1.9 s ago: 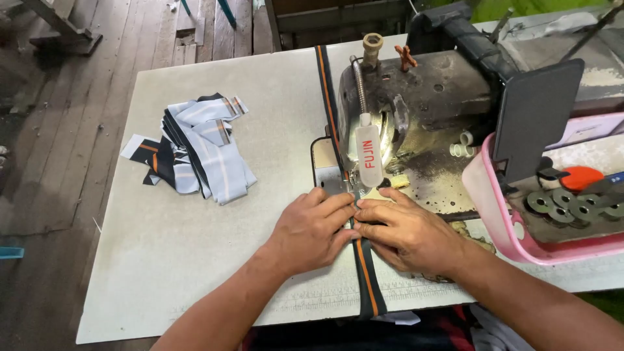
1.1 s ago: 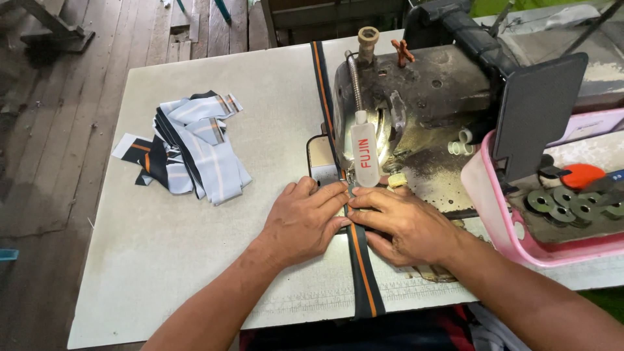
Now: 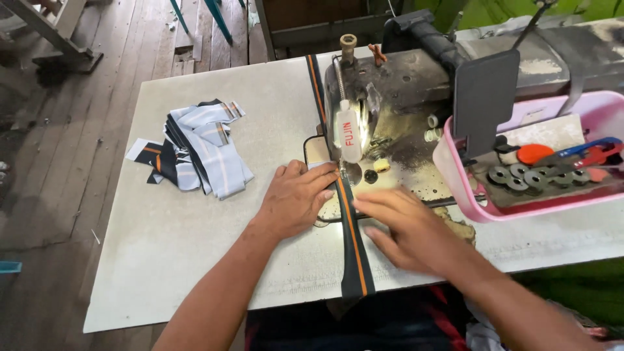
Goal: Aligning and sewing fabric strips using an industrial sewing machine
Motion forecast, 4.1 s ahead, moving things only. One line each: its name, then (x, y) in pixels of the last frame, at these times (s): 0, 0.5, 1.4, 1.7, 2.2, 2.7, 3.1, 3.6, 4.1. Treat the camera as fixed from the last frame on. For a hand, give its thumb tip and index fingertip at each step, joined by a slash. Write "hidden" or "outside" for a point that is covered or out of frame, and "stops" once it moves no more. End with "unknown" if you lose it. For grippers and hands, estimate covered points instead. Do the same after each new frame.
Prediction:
black fabric strip with orange stripe: (344, 195) (343, 201) (344, 216) (344, 214) (345, 210) (343, 196) (343, 189) (343, 193) (341, 201)
left hand: (329, 190)/(337, 175) (319, 190)/(329, 173) (347, 234)/(341, 212) (356, 249)/(342, 212) (354, 252)/(343, 215) (351, 237)/(341, 198) (347, 207)/(338, 173) (346, 194)/(335, 166) (327, 181)/(331, 167)
right hand: (370, 233)/(354, 208) (362, 320)/(363, 322) outside outside (363, 305)/(360, 281) (351, 302)/(351, 268) (346, 271)/(346, 236) (345, 255)/(345, 222) (358, 325)/(353, 305)

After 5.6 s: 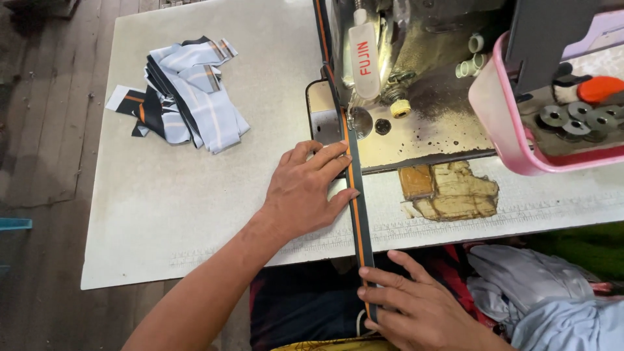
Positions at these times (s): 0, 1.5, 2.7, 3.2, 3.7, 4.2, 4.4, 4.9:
black fabric strip with orange stripe: (352, 166) (354, 134) (352, 148) (351, 160) stops
left hand: (355, 193)/(349, 159) (353, 152)/(342, 121) (325, 119)/(333, 103) (360, 137)/(355, 120) (337, 134)/(344, 131) (332, 143)/(343, 139) (340, 159)/(352, 146) (322, 167)/(329, 148)
right hand: (362, 324)/(377, 321) (357, 251)/(375, 254) (387, 284)/(401, 285) (371, 295)/(372, 295) (365, 295)/(366, 294) (364, 316)/(369, 312) (370, 318)/(378, 316) (368, 325)/(374, 325)

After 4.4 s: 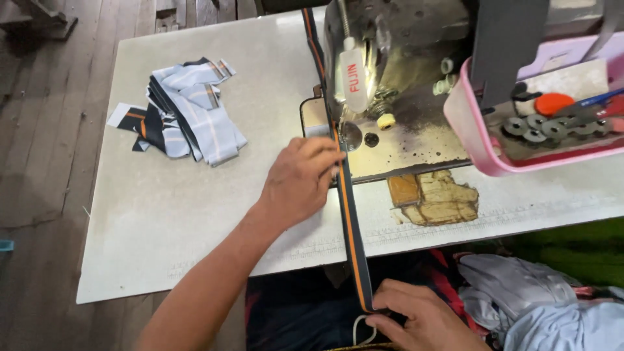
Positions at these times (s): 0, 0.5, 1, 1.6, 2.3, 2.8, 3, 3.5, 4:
black fabric strip with orange stripe: (343, 171) (344, 169) (347, 179) (345, 171) (337, 149) (338, 137) (339, 134) (345, 144) (350, 166)
left hand: (334, 168)/(344, 156) (317, 176)/(323, 158) (350, 210)/(342, 177) (349, 212)/(341, 177) (346, 192)/(338, 157) (344, 162)/(335, 135) (344, 154)/(335, 130) (328, 168)/(333, 150) (356, 207)/(353, 174)
right hand: (365, 318)/(372, 316) (363, 325)/(369, 326) (359, 322)/(368, 319) (365, 326)/(363, 320) (368, 292)/(369, 290) (361, 252)/(367, 254) (360, 250)/(367, 250) (398, 266)/(414, 268) (373, 314)/(375, 308)

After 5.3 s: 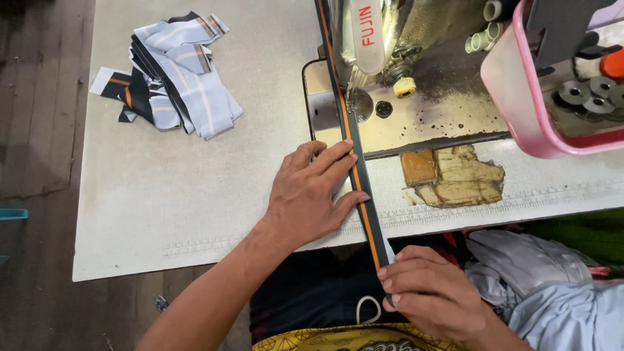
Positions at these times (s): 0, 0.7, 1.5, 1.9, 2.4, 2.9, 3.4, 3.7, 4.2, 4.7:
black fabric strip with orange stripe: (353, 141) (341, 119) (342, 102) (345, 104) (345, 108) (340, 105) (339, 107) (336, 99) (333, 79) (333, 64)
left hand: (366, 196)/(354, 156) (361, 193)/(347, 155) (350, 139)/(344, 108) (324, 180)/(325, 164) (357, 228)/(350, 232) (352, 228)/(352, 226) (353, 186)/(342, 152) (352, 184)/(342, 148) (352, 143)/(341, 111) (350, 122)/(339, 95)
right hand: (380, 306)/(392, 298) (370, 309)/(374, 298) (353, 253)/(353, 245) (392, 246)/(383, 228) (363, 267)/(359, 239) (365, 269)/(357, 240) (362, 269)/(356, 240) (361, 266)/(352, 232) (358, 244)/(349, 191) (359, 218)/(352, 169)

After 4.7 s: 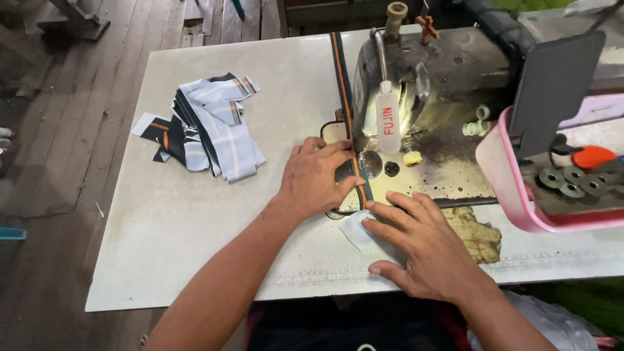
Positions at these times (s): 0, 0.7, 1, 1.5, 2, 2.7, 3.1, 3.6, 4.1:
black fabric strip with orange stripe: (350, 132) (357, 148) (355, 150) (353, 147) (352, 145) (350, 130) (347, 117) (344, 110) (345, 109)
left hand: (362, 181)/(354, 157) (369, 256)/(373, 248) (350, 227)/(356, 221) (354, 238)/(358, 232) (356, 230)/(360, 208) (357, 204)/(359, 185) (347, 176)/(356, 167) (352, 192)/(362, 181) (351, 193)/(359, 188)
right hand: (368, 270)/(363, 223) (376, 301)/(370, 250) (377, 301)/(373, 254) (377, 307)/(370, 255) (374, 307)/(366, 252) (375, 281)/(365, 226) (380, 249)/(365, 202) (378, 236)/(362, 193) (380, 234)/(367, 194)

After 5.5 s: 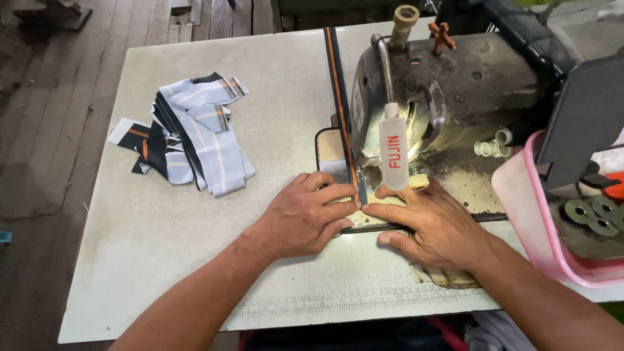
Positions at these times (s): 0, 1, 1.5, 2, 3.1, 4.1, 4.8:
black fabric strip with orange stripe: (344, 119) (341, 105) stops
pile of light blue and black fabric strips: (191, 136) (191, 136) (185, 134) (214, 171) (207, 164) (189, 193) (189, 193)
black and orange strip with light blue backing: hidden hidden hidden hidden hidden (241, 290) (170, 337)
left hand: (351, 220)/(355, 206) (339, 191)/(346, 174) (228, 185)/(227, 182) (246, 160)/(243, 117) (213, 236)/(216, 238) (299, 344)/(299, 345) outside
right hand: (381, 236)/(366, 209) (379, 223)/(370, 191) (386, 223)/(379, 206) (386, 226)/(379, 210) (389, 217)/(380, 210) (391, 229)/(381, 214) (289, 316)/(272, 305)

